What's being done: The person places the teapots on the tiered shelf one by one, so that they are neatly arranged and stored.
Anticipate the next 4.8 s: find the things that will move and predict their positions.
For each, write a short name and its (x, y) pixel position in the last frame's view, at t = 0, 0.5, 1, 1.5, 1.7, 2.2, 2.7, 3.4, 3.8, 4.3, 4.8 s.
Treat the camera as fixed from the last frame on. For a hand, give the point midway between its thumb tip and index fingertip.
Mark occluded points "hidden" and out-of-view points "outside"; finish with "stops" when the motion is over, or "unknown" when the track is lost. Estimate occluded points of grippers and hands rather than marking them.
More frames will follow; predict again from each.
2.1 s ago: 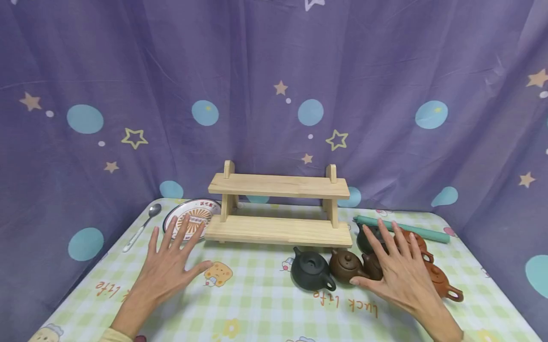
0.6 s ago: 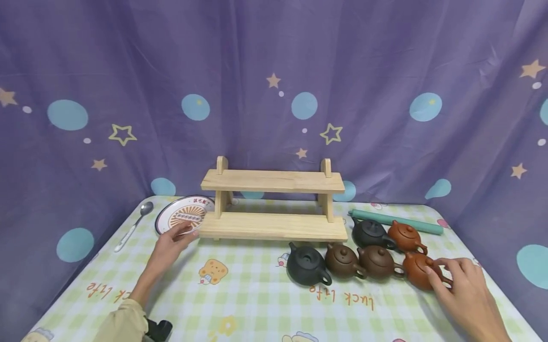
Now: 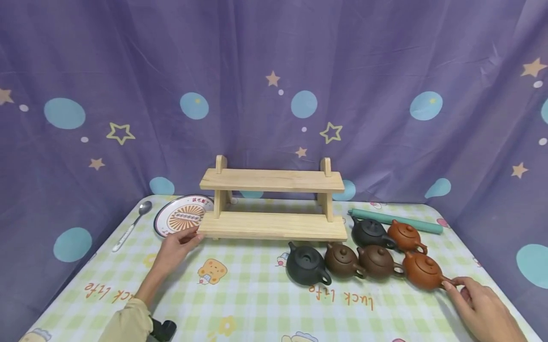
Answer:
orange-red clay teapot: (423, 272) (423, 272) (422, 271) (423, 271) (422, 271) (422, 271) (426, 269) (422, 259) (413, 252) (396, 240) (374, 231)
right hand: (440, 282) (440, 282) (440, 281) (437, 281) (438, 280) (440, 283) (446, 281) (443, 270) (433, 261) (416, 248) (394, 235)

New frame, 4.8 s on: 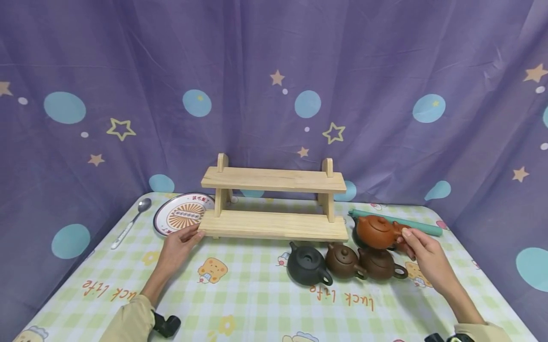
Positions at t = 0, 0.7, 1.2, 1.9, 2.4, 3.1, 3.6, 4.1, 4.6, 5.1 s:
orange-red clay teapot: (377, 232) (350, 220) (339, 214) (324, 203) (309, 196) (291, 190) (281, 186) (269, 182) (262, 178) (255, 173)
right hand: (396, 237) (369, 223) (355, 215) (339, 205) (324, 198) (306, 192) (295, 188) (283, 184) (273, 181) (266, 177)

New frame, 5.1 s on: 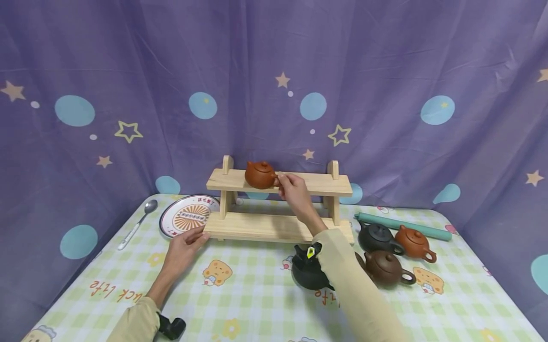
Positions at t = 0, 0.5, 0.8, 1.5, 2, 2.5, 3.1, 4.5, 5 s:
right hand: (271, 179) (266, 178) (262, 177) (257, 177) (257, 176) (268, 178) (295, 193) (377, 229) (400, 244)

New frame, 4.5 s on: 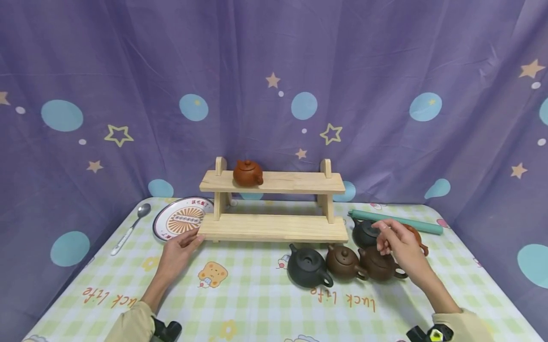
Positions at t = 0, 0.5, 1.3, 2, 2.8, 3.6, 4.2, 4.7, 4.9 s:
right hand: (370, 225) (392, 240) (403, 258) (400, 263) (396, 267) (393, 268) (395, 270) (398, 269) (400, 268)

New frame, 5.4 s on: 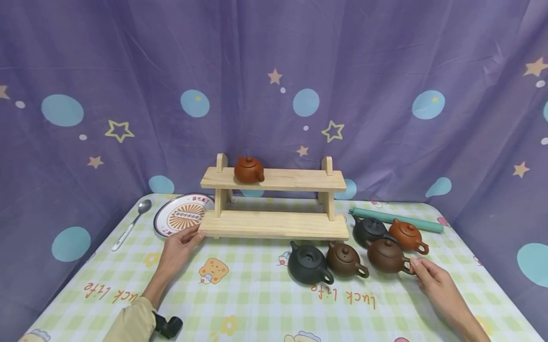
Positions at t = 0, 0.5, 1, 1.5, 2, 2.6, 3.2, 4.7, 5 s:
dark brown round clay teapot: (386, 256) (382, 246) (369, 235) (354, 225) (342, 212) (331, 201) (320, 195) (297, 179) (293, 176)
right hand: (405, 265) (403, 254) (389, 242) (375, 231) (362, 217) (349, 206) (338, 199) (311, 183) (306, 180)

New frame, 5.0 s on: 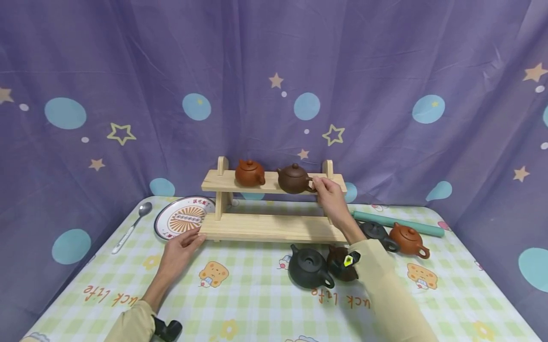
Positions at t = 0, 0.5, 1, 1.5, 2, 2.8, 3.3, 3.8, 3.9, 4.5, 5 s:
dark brown round clay teapot: (294, 179) (287, 176) (284, 174) stops
right hand: (307, 183) (299, 181) (295, 178) (292, 178) (290, 179) (301, 180) (313, 191) (330, 207) (334, 210) (348, 227) (358, 243)

